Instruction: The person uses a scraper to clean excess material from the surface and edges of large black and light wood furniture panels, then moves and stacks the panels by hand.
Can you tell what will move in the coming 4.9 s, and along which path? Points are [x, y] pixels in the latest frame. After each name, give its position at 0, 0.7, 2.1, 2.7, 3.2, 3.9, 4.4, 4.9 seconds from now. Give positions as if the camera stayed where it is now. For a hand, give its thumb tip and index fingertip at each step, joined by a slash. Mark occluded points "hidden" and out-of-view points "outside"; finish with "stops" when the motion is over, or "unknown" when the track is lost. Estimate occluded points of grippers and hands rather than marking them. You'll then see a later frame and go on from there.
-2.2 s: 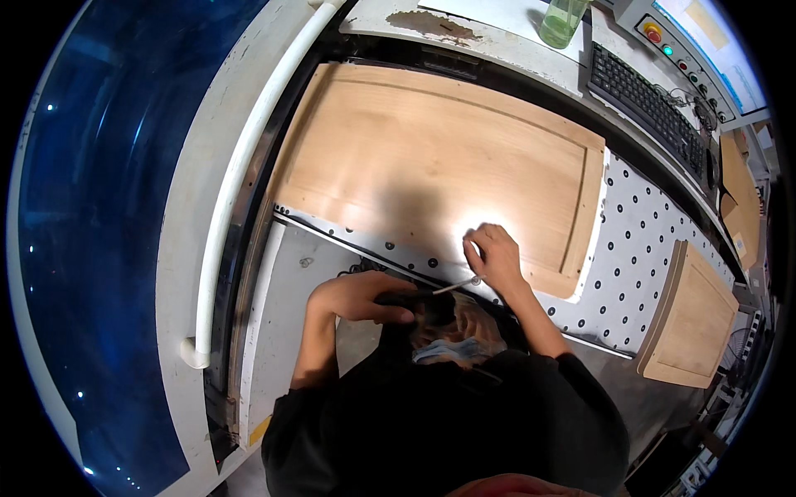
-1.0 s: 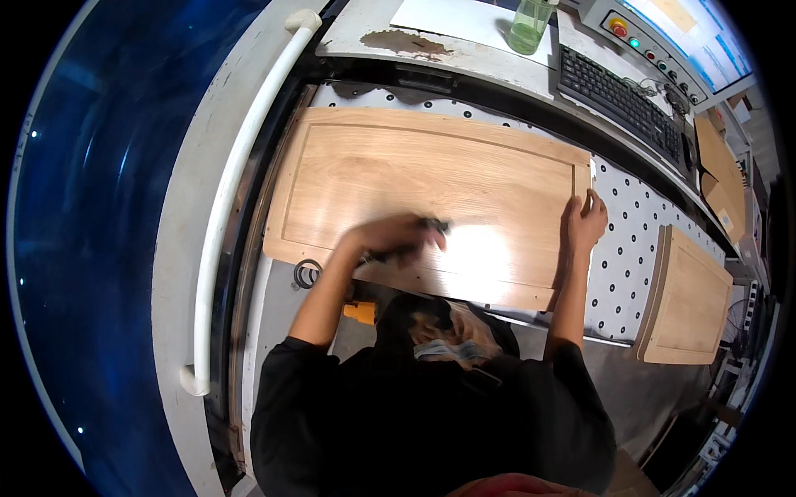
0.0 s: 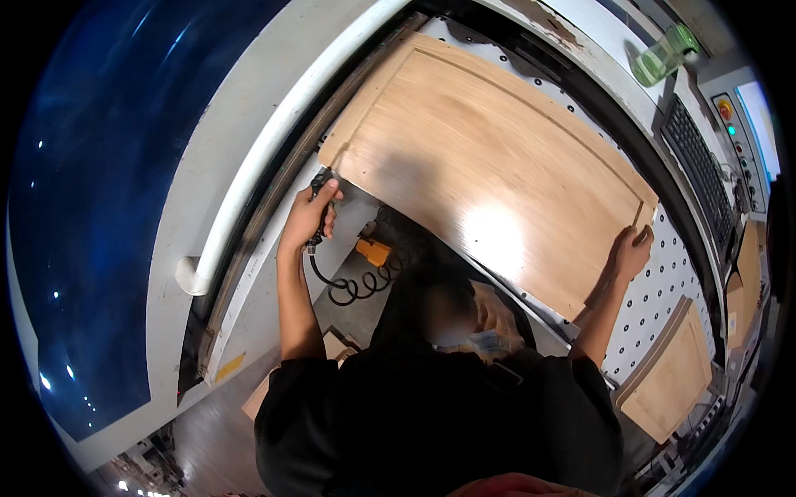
black air blow gun with coiled hose: [322, 193] [367, 289] hidden hidden hidden hidden hidden hidden
light wood door panel: [488, 171] [502, 171] [547, 207] [591, 240] [653, 348] [679, 388] [677, 396] [677, 395]
left hand: [334, 180]/[339, 199] [355, 313]/[372, 301] [358, 120]/[336, 103] [384, 145]/[375, 131] [538, 245]/[528, 219] [661, 327]/[682, 316] [668, 309]/[685, 314] [668, 322]/[686, 322]
right hand: [635, 227]/[648, 226] [630, 225]/[644, 223] [591, 277]/[615, 275] [628, 309]/[643, 302] [660, 395]/[670, 393] [649, 406]/[652, 423] [647, 412]/[640, 430] [646, 418]/[640, 433]

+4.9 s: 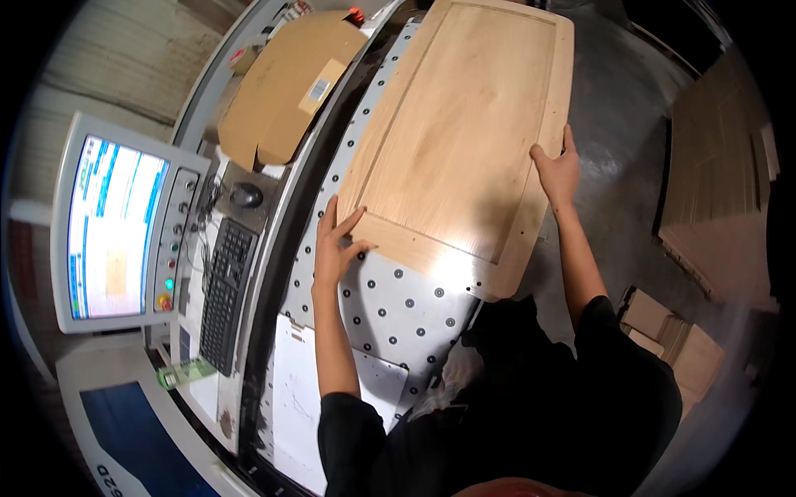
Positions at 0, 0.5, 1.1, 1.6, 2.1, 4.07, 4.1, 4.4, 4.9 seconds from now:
light wood door panel: [466, 137] [464, 145] [460, 153] [458, 141] stops
white backing board: [326, 404] [326, 404] [326, 404] [331, 409] [298, 426] [293, 450] stops
left hand: [373, 248]/[360, 209] [369, 253]/[357, 211] [359, 244]/[349, 210] [363, 417]/[340, 422] [315, 433]/[298, 434] unknown
right hand: [535, 150]/[565, 130] [523, 173]/[543, 154] [527, 167]/[550, 145] [425, 367]/[406, 339] [378, 405]/[348, 385] [336, 411]/[325, 400] [335, 407]/[325, 395] [391, 444]/[379, 443] [478, 494]/outside

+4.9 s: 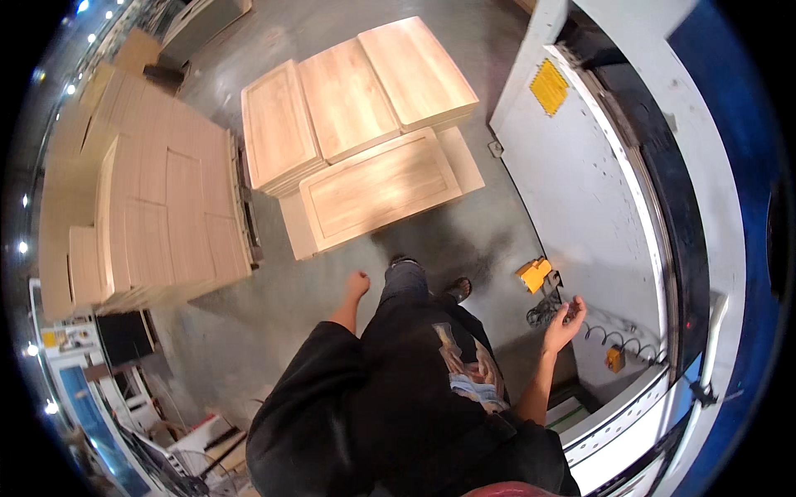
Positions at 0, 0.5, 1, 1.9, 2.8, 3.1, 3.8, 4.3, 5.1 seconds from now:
light wood door panel: [379, 186] [379, 186] [379, 192] [382, 193] [407, 190] [444, 232] [518, 380] [563, 373] [592, 402]
left hand: [367, 275]/[364, 274] [380, 249]/[380, 250] [379, 246]/[376, 230] [376, 252]/[381, 237] [365, 209]/[369, 205] [364, 183]/[362, 175] [540, 246]/[520, 231] [592, 252]/[577, 238] [593, 324]/[591, 317]
right hand: [565, 307]/[575, 300] [503, 266]/[506, 259] [442, 304]/[447, 303] [443, 283]/[447, 282] [383, 203]/[382, 213] [423, 255]/[429, 255] [458, 432]/[473, 426] [519, 422]/[523, 414] [490, 438]/[486, 430]

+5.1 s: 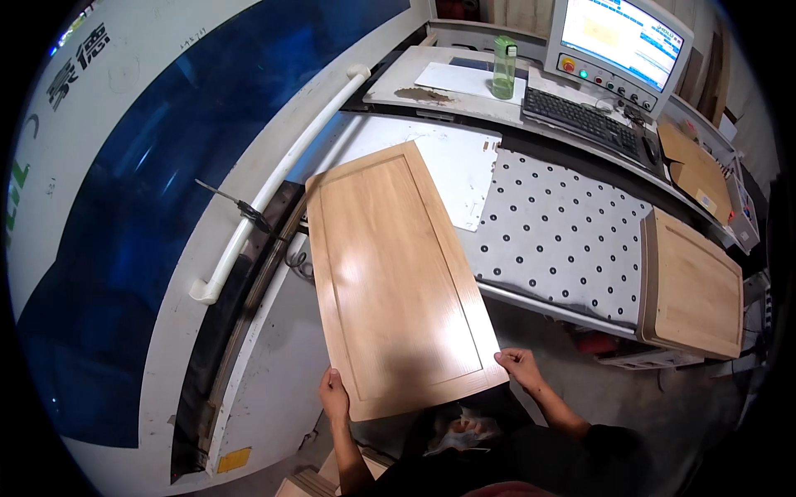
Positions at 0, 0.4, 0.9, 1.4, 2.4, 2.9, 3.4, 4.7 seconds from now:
light wood door panel: [392, 280] [408, 249] [441, 198] [420, 185] [410, 149] [422, 145] [418, 145] [399, 149]
left hand: [333, 369]/[334, 365] [343, 350]/[343, 348] [410, 285]/[382, 281] [370, 236]/[336, 233] [337, 198]/[319, 194] [334, 197]/[313, 188] [339, 202]/[313, 193] [341, 200]/[310, 193]
right hand: [497, 353]/[495, 360] [516, 294]/[513, 290] [525, 312]/[542, 276] [508, 276]/[515, 261] [455, 236]/[474, 215] [469, 250]/[480, 217] [473, 245]/[481, 222] [456, 241]/[477, 211]

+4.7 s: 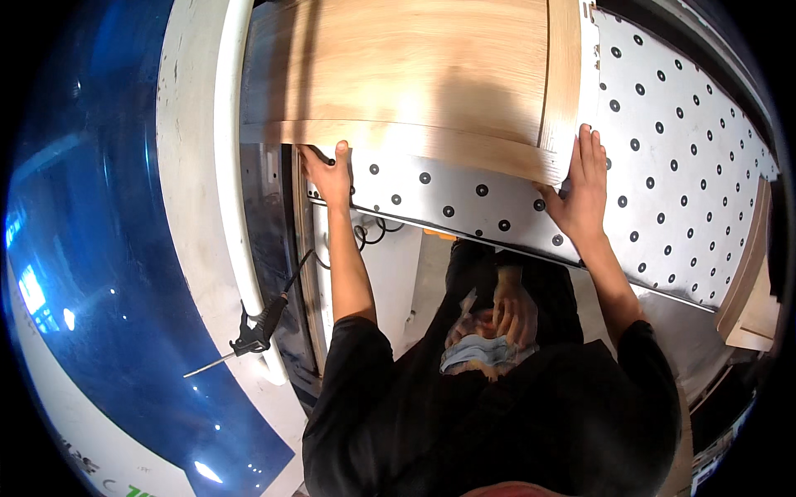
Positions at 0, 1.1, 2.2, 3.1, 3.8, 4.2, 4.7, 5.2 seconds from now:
light wood door panel: [761, 292] [761, 292] [761, 292] [761, 292] [770, 274] stops
light wood door panel: [410, 68] [443, 93] [588, 128] stops
left hand: [346, 144]/[298, 142] [345, 132]/[297, 131] [487, 185]/[464, 175] [758, 222]/[746, 191] [738, 210]/[714, 186] [743, 213]/[720, 192] [746, 225]/[724, 195] [747, 223]/[724, 196]
right hand: [545, 182]/[577, 135] [532, 172]/[574, 129] [621, 329]/[620, 317] [722, 349]/[722, 340] unknown

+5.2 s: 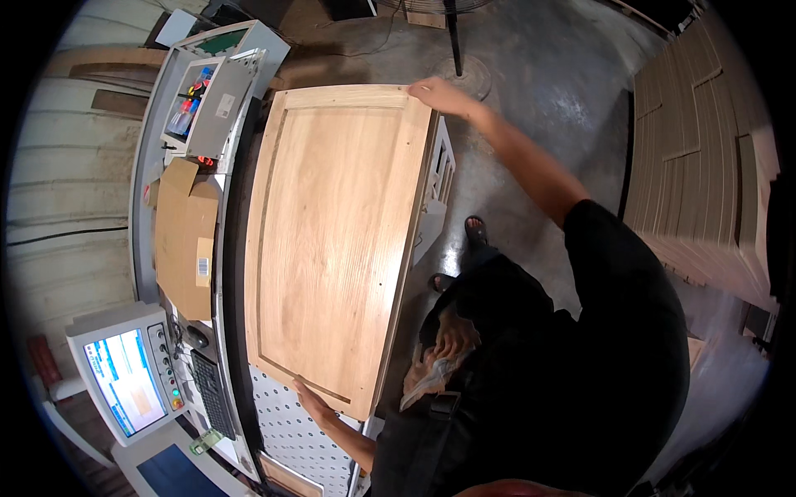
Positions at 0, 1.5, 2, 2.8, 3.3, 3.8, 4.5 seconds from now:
light wood door panel: [333, 242] [357, 244] [423, 290] [505, 282] [692, 241] [755, 219] [704, 189]
right hand: [407, 85]/[409, 88] [390, 124]/[400, 132] [511, 206]/[510, 207] [591, 277]/[569, 276] [728, 303]/[714, 292] unknown

